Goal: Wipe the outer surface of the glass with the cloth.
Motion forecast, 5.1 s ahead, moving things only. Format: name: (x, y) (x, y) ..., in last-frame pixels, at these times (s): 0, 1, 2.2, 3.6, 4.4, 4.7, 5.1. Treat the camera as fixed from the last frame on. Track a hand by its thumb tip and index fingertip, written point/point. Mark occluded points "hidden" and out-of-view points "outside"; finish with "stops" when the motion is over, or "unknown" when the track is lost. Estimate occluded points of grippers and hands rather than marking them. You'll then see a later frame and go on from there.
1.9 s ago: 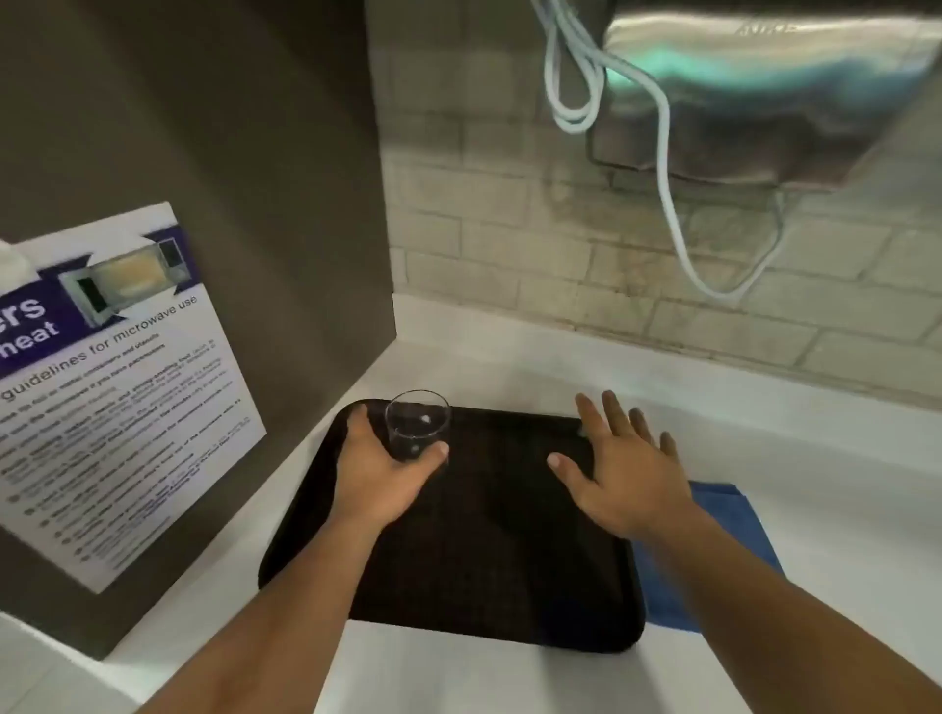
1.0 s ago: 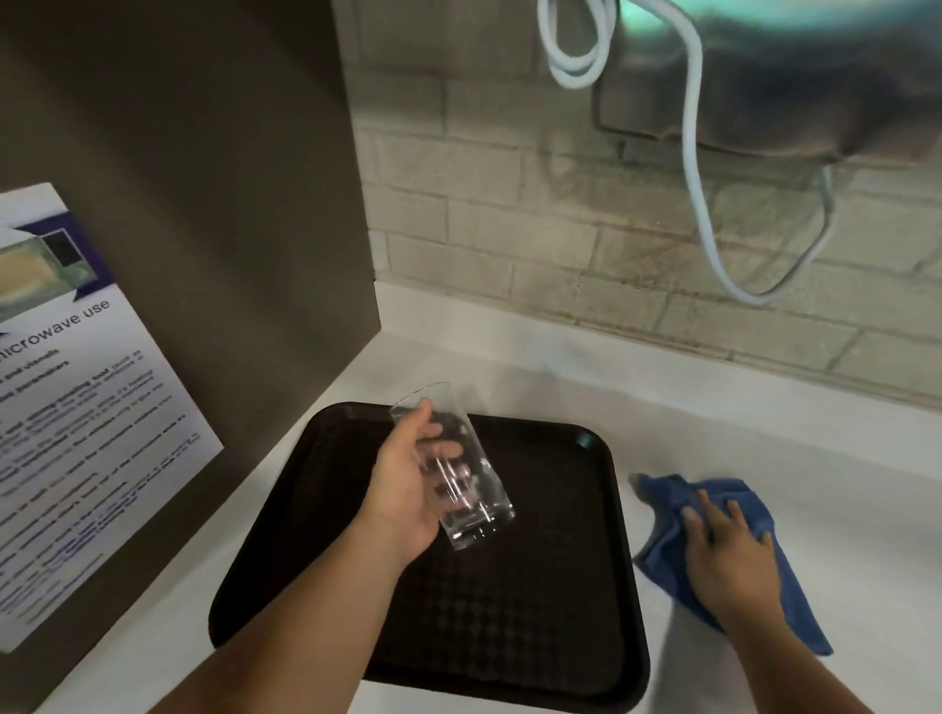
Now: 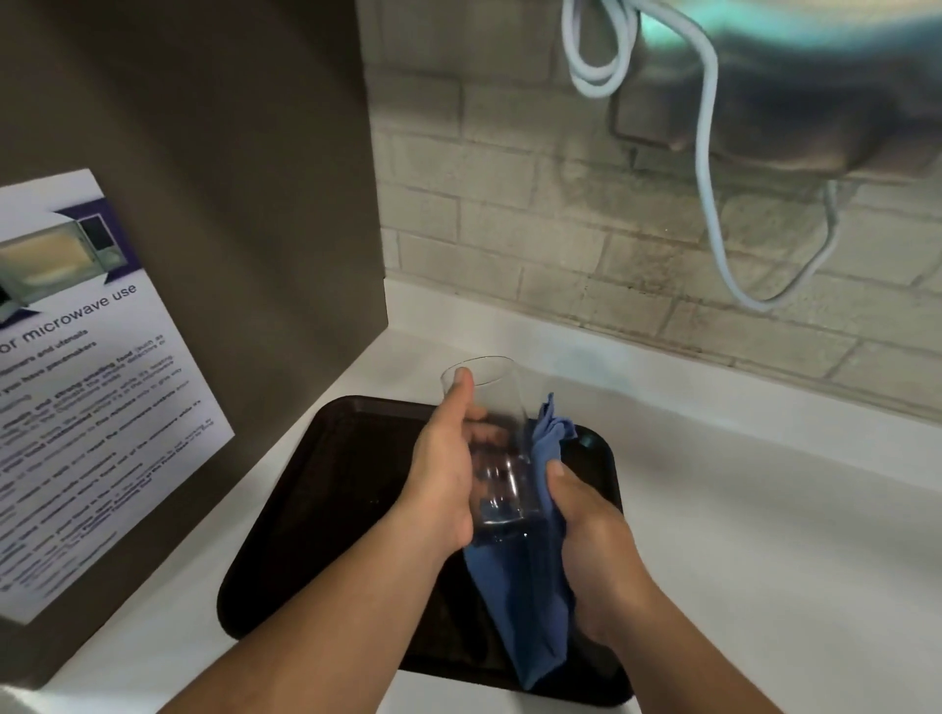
clear drinking glass: (496, 449) (484, 454) (492, 451) (467, 424) (484, 443) (467, 421) (477, 424)
blue cloth: (530, 552) (507, 416) (523, 392) (498, 421) (515, 395) (496, 477) (502, 448)
left hand: (468, 368)/(502, 408) (479, 368)/(516, 400) (475, 364)/(510, 401) (437, 343)/(480, 387) (474, 364)/(513, 404) (445, 344)/(486, 394) (439, 345)/(496, 397)
right hand: (542, 459)/(504, 478) (498, 442)/(489, 413) (516, 401)/(505, 388) (490, 440)/(465, 433) (517, 377)/(493, 385) (500, 444)/(469, 441) (518, 376)/(482, 399)

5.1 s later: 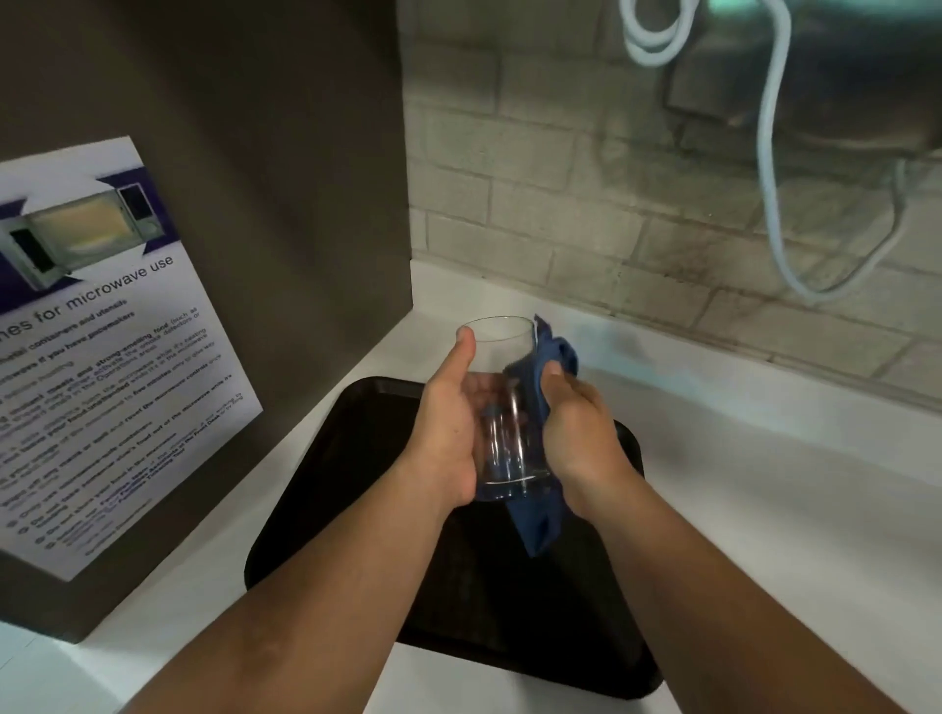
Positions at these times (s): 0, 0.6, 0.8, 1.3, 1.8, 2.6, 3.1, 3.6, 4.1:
clear drinking glass: (505, 409) (494, 400) (487, 418) (514, 417) (505, 427) (522, 424) (503, 390) stops
blue cloth: (537, 434) (530, 457) (528, 378) (553, 383) (555, 354) (560, 384) (533, 472) (541, 448) (538, 451)
left hand: (470, 327)/(525, 383) (456, 319)/(516, 374) (478, 330)/(537, 378) (479, 331)/(537, 369) (489, 340)/(543, 379) (490, 335)/(518, 378) (468, 315)/(505, 368) (460, 310)/(508, 363) (460, 305)/(506, 357)
right hand: (550, 362)/(512, 384) (541, 383)/(495, 397) (501, 416)/(503, 385) (546, 343)/(529, 330) (527, 374)/(542, 349) (564, 352)/(553, 347) (540, 394)/(514, 407) (542, 381)/(517, 392) (542, 383)/(516, 391)

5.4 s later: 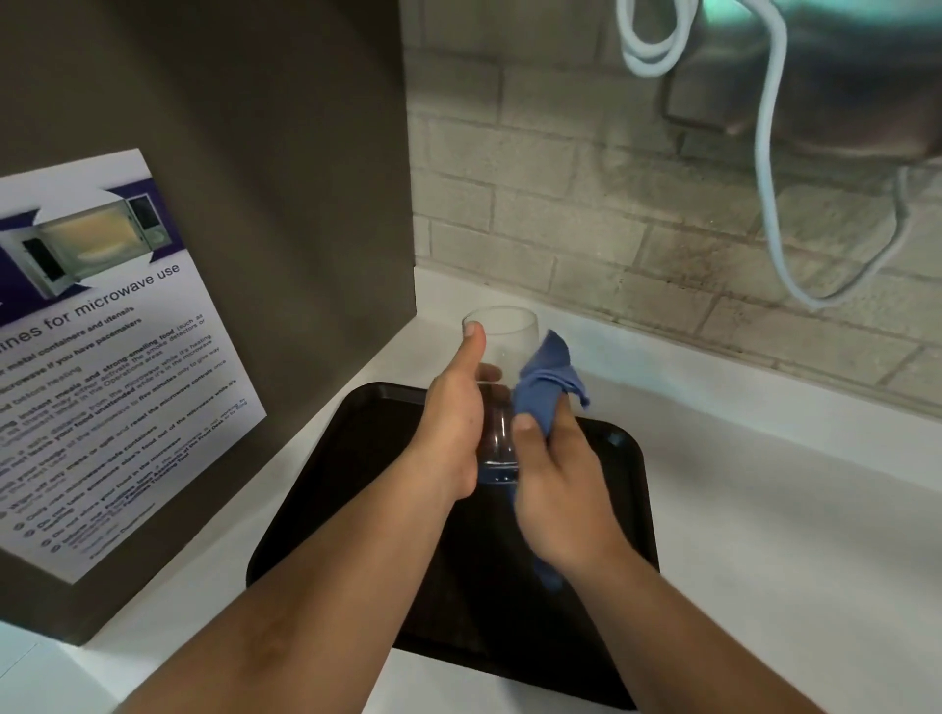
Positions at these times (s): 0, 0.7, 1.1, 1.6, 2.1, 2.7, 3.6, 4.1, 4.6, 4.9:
clear drinking glass: (500, 396) (513, 421) (494, 403) (525, 410) (501, 387) (492, 390) (517, 404) (518, 401) (510, 405) (491, 380)
blue cloth: (545, 387) (566, 337) (536, 369) (563, 371) (531, 462) (529, 377) (543, 386) (548, 403) (566, 329) (528, 434)
left hand: (478, 319)/(516, 369) (487, 342)/(546, 381) (485, 329)/(532, 370) (492, 330)/(527, 383) (471, 313)/(503, 360) (471, 316)/(505, 358) (481, 323)/(507, 369) (507, 319)/(524, 379) (489, 321)/(546, 368) (460, 298)/(502, 355)
right hand: (517, 412)/(505, 401) (547, 337)/(525, 349) (503, 405)/(514, 374) (562, 342)/(541, 343) (532, 405)/(505, 411) (497, 413)/(500, 388) (550, 342)/(523, 360) (554, 337)/(531, 360) (543, 330)/(519, 359) (518, 405)/(493, 420)

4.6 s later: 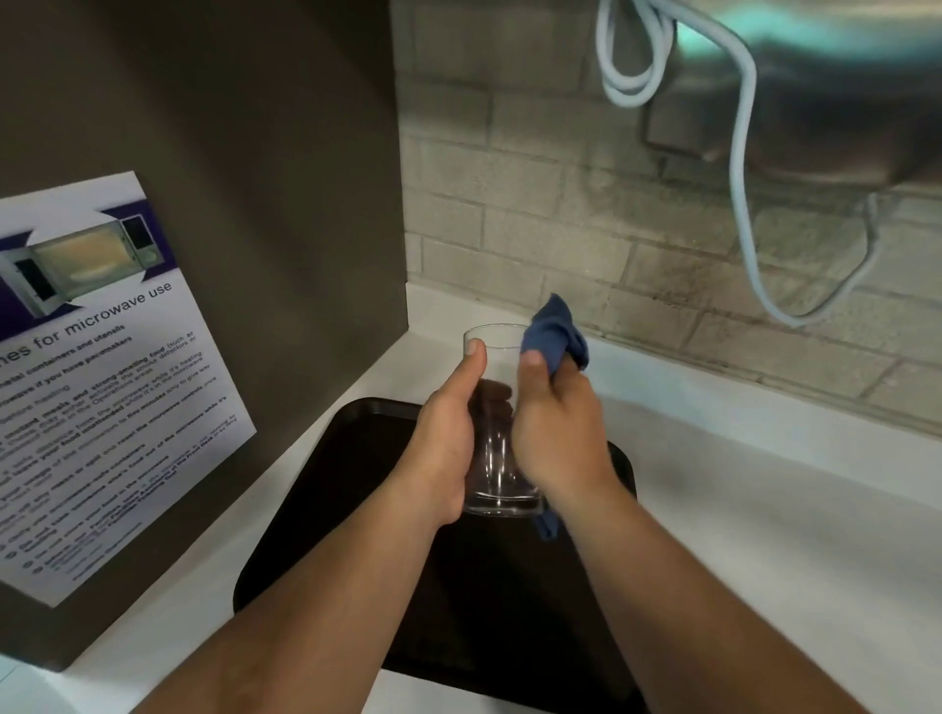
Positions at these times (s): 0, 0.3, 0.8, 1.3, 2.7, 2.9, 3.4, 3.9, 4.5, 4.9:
clear drinking glass: (499, 421) (479, 396) (488, 399) (501, 413) (490, 400) (503, 406) (504, 415) (486, 399) (510, 413) (487, 391)
blue cloth: (553, 346) (517, 450) (521, 473) (538, 385) (534, 384) (544, 374) (549, 342) (535, 404) (564, 337) (524, 468)
left hand: (479, 338)/(534, 384) (449, 316)/(492, 371) (457, 318)/(502, 376) (481, 331)/(512, 379) (471, 323)/(514, 376) (474, 325)/(531, 379) (491, 331)/(499, 374) (455, 328)/(495, 376) (486, 324)/(513, 371) (446, 312)/(500, 375)
right hand: (531, 347)/(508, 376) (507, 421)/(483, 436) (526, 410)/(494, 430) (533, 344)/(504, 370) (503, 410)/(493, 401) (544, 336)/(514, 357) (526, 346)/(513, 361) (505, 425)/(483, 429) (541, 342)/(525, 364) (529, 381)/(500, 409)

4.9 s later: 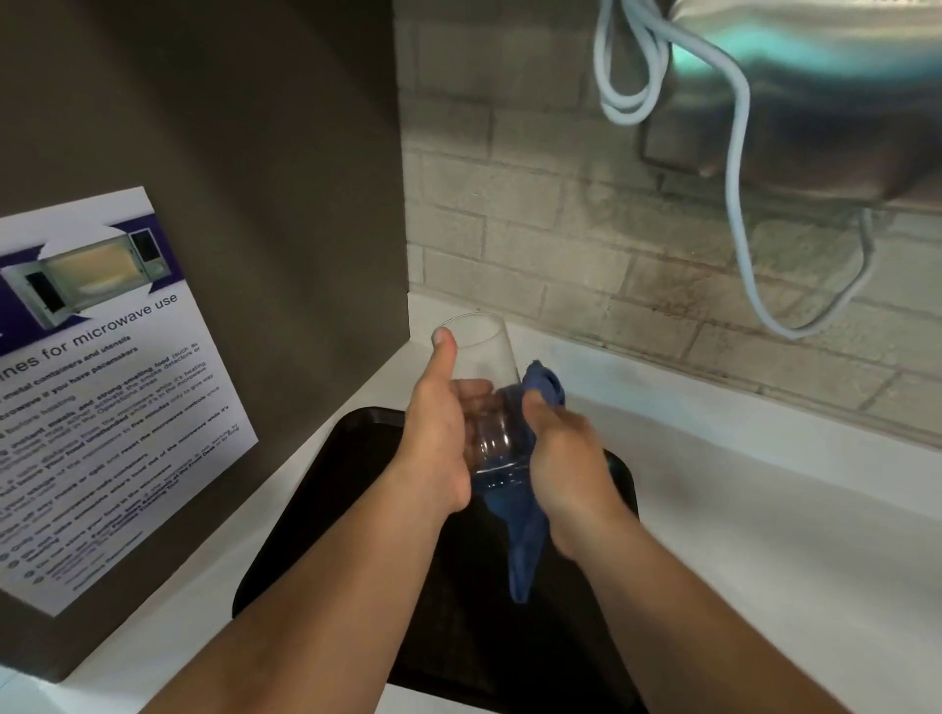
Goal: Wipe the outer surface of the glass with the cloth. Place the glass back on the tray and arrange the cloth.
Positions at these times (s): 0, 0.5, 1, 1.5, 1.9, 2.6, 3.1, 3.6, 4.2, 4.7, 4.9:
clear drinking glass: (487, 402) (502, 417) (488, 386) (462, 390) (425, 482) (436, 493) stops
blue cloth: (524, 478) (553, 354) (517, 485) (498, 519) (571, 466) (536, 442) (537, 437) (526, 409) (716, 510) (746, 624) (754, 647)
left hand: (447, 323)/(500, 385) (468, 333)/(515, 378) (445, 304)/(490, 354) (492, 369)/(457, 335) (455, 491)/(418, 439) (551, 375)/(541, 373) (556, 380)/(553, 366) (561, 344)/(558, 331) (629, 439)/(654, 405) (694, 665)/(676, 667) (735, 622)/(712, 598)
right hand: (529, 391)/(501, 419) (534, 347)/(517, 360) (528, 366)/(497, 393) (537, 425)/(494, 441) (578, 436)/(567, 420) (554, 391)/(519, 388) (575, 401)/(555, 374) (568, 425)/(575, 400) (776, 490)/(777, 479) outside/(856, 713) (770, 610)/(783, 623)

